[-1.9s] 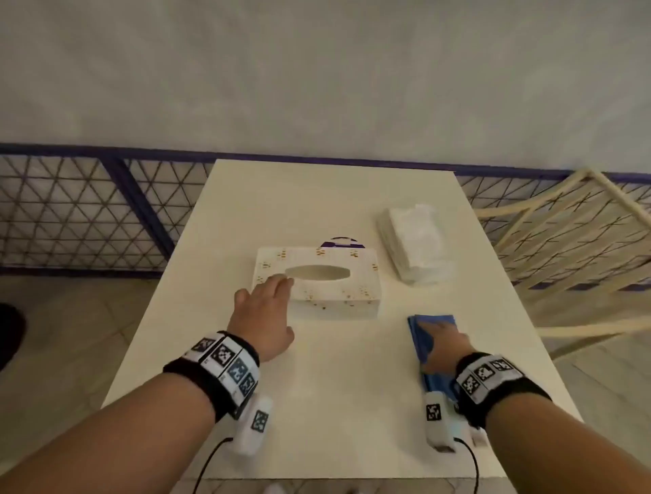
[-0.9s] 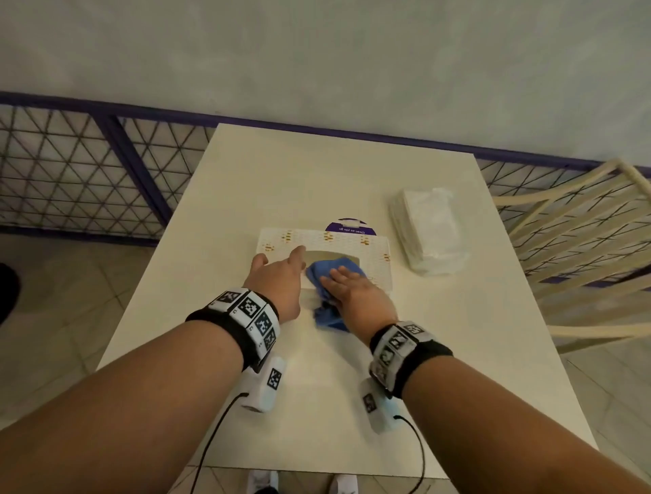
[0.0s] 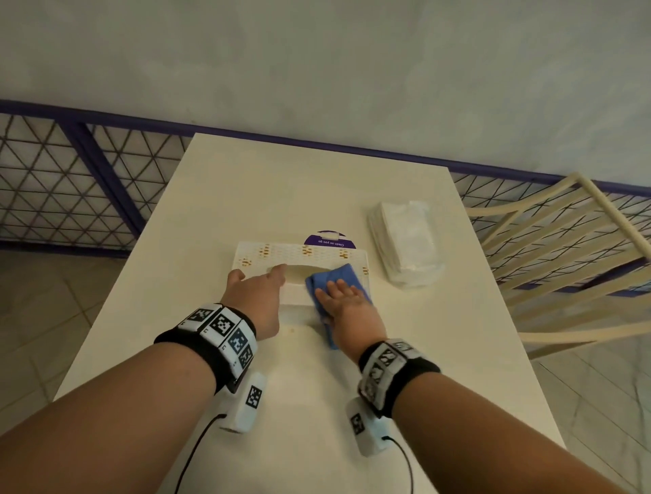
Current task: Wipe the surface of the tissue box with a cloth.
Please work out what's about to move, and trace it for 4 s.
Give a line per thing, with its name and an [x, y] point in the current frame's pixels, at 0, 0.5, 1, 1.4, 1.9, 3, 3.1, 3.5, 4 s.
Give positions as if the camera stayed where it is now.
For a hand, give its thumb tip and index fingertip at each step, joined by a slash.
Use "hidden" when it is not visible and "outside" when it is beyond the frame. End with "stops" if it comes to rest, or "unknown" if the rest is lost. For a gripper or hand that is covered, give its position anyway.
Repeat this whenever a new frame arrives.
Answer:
white tissue box cover: [300, 278] [301, 277] [303, 275] [300, 284] [297, 277] [296, 276] [297, 278] [303, 285] [326, 298]
blue cloth: [337, 295] [334, 297] [306, 309] [363, 318] [342, 321] [346, 310] [344, 305] [357, 344] [354, 344]
left hand: [262, 312]/[286, 262] [258, 309]/[284, 261] [268, 303]/[287, 257] [291, 305]/[305, 287] [312, 309]/[324, 280] [305, 296]/[324, 283] [304, 299]/[323, 284] [308, 316]/[325, 293] [300, 330]/[311, 311]
right hand: [325, 314]/[315, 281] [327, 325]/[325, 276] [311, 320]/[301, 272] [374, 320]/[364, 287] [351, 312]/[350, 284] [342, 301]/[336, 278] [345, 286]/[344, 262] [363, 349]/[341, 332] [359, 324]/[353, 302]

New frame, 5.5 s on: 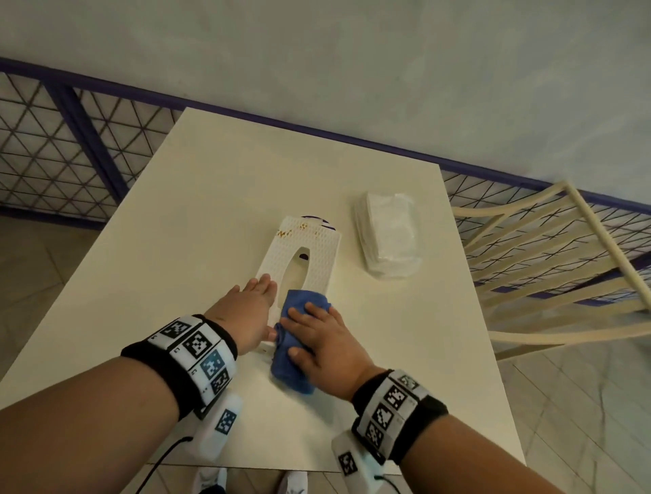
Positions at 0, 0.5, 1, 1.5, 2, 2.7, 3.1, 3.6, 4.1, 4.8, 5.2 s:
white tissue box cover: [297, 275] [297, 277] [283, 334] [269, 331] [273, 318] [275, 310] [275, 313] [275, 313] [295, 316] [301, 327] [323, 279]
blue cloth: [298, 339] [295, 342] [361, 304] [311, 321] [319, 310] [300, 332] [320, 320] [321, 351] [394, 320] [334, 284] [282, 333]
left hand: [278, 331]/[274, 277] [275, 335]/[273, 280] [245, 318]/[282, 288] [275, 357]/[282, 294] [289, 347]/[287, 286] [264, 345]/[286, 288] [262, 344]/[287, 288] [273, 341]/[278, 299] [296, 310]/[296, 290] [304, 299]/[321, 296] [297, 286]/[310, 293]
right hand: [292, 347]/[283, 315] [291, 346]/[277, 326] [371, 292]/[361, 269] [303, 337]/[312, 297] [304, 326]/[311, 290] [281, 358]/[289, 317] [306, 319]/[318, 287] [330, 337]/[348, 314] [422, 284]/[427, 281] [330, 286]/[353, 250] [278, 355]/[284, 300]

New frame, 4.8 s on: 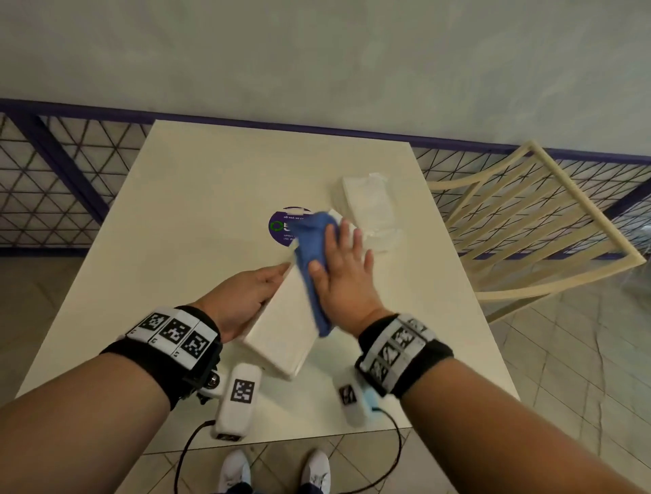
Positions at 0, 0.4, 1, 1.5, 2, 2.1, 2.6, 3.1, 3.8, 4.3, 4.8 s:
white tissue box cover: [292, 304] [306, 257] [290, 320] [251, 264] [275, 252] [277, 250] [286, 229] [281, 242] [277, 240] [272, 259] [271, 269]
blue cloth: [317, 260] [274, 307] [361, 287] [321, 280] [299, 274] [297, 269] [300, 235] [329, 240] [334, 232] [345, 252] [309, 265]
left hand: [291, 277]/[307, 273] [283, 266]/[296, 272] [277, 305]/[296, 282] [288, 315]/[294, 251] [302, 256]/[290, 218] [303, 253]/[286, 213] [302, 246]/[284, 205] [275, 276]/[253, 206] [252, 277]/[239, 207] [223, 301]/[221, 235] [279, 304]/[275, 228]
right hand: [313, 260]/[331, 226] [272, 327]/[271, 278] [340, 251]/[346, 241] [322, 238]/[330, 212] [303, 234]/[327, 203] [297, 236]/[312, 198] [298, 224]/[301, 185] [294, 252]/[311, 175] [317, 265]/[338, 202] [331, 292]/[345, 214] [322, 284]/[306, 232]

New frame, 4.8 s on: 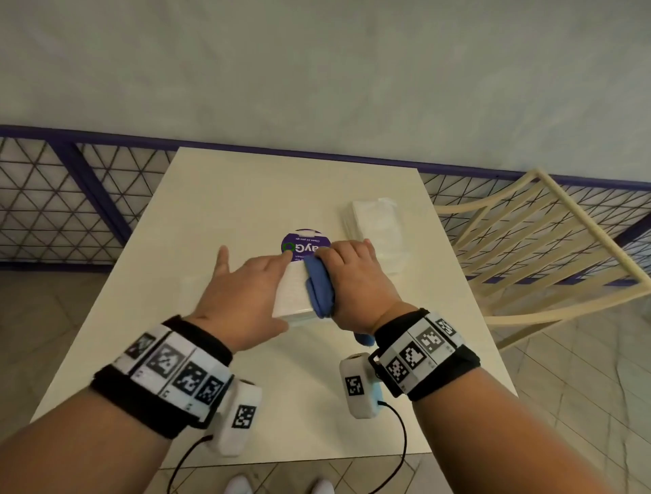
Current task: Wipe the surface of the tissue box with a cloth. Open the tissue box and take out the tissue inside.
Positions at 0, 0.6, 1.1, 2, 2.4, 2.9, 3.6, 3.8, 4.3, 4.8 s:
white tissue box cover: [285, 289] [298, 271] [288, 268] [288, 284] [263, 297] [273, 300] [268, 291] stops
blue cloth: [320, 286] [349, 281] [342, 262] [351, 290] [375, 336] [394, 342] [361, 299] stops
left hand: [291, 322]/[289, 250] [282, 308]/[270, 257] [265, 306]/[261, 252] [262, 310]/[262, 260] [272, 341]/[292, 294] [282, 330]/[305, 304] [272, 363]/[275, 345] [268, 379]/[267, 355] [273, 370]/[264, 344] [274, 371]/[265, 347]
right hand: [332, 305]/[318, 254] [326, 297]/[341, 239] [314, 297]/[340, 227] [358, 260]/[352, 243] [378, 334]/[369, 289] [395, 364]/[380, 319] [313, 304]/[306, 272] [271, 329]/[265, 283] [269, 319]/[259, 285] [269, 325]/[257, 291]

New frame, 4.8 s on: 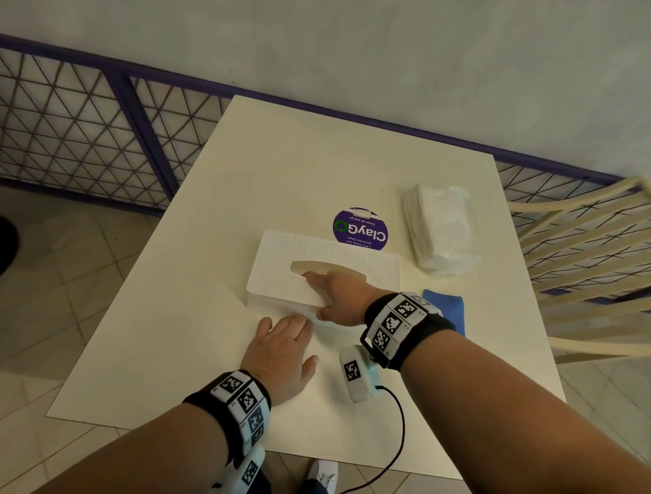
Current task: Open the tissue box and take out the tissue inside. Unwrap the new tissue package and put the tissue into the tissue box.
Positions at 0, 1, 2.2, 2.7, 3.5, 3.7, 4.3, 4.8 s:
white tissue box cover: [323, 277] hidden [287, 199] stops
clear plastic tissue package: [440, 228] [440, 228] hidden hidden [232, 325] [208, 358] [199, 364] [191, 361]

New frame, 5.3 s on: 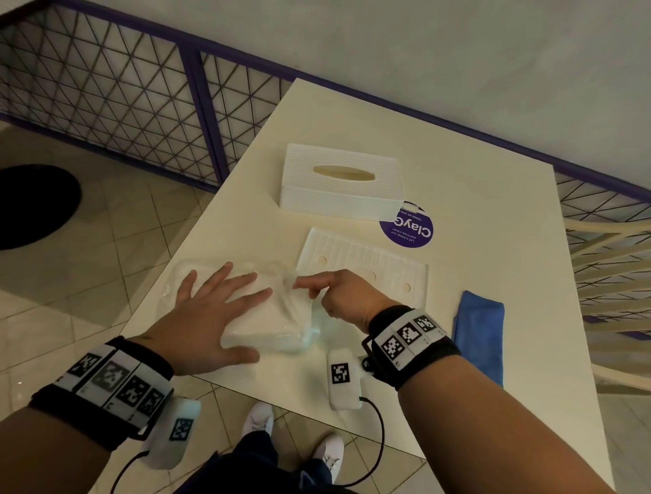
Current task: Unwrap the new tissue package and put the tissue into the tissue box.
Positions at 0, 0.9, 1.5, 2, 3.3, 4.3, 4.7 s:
clear plastic tissue package: [242, 306] [244, 310] [248, 307] [243, 308] [229, 300] stops
stack of white tissues: hidden hidden [263, 304] [284, 292] [416, 276] [395, 340] [392, 269]
left hand: [263, 351]/[272, 287] [258, 326]/[262, 287] [256, 319]/[252, 274] [254, 326]/[248, 275] [352, 284]/[316, 239] [351, 340]/[359, 317] [353, 251]/[335, 223]
right hand: [334, 303]/[291, 286] [293, 298]/[306, 290] [294, 289]/[314, 280] [325, 261]/[327, 285] [450, 293]/[443, 262] [432, 375]/[446, 346] [434, 279]/[447, 273]

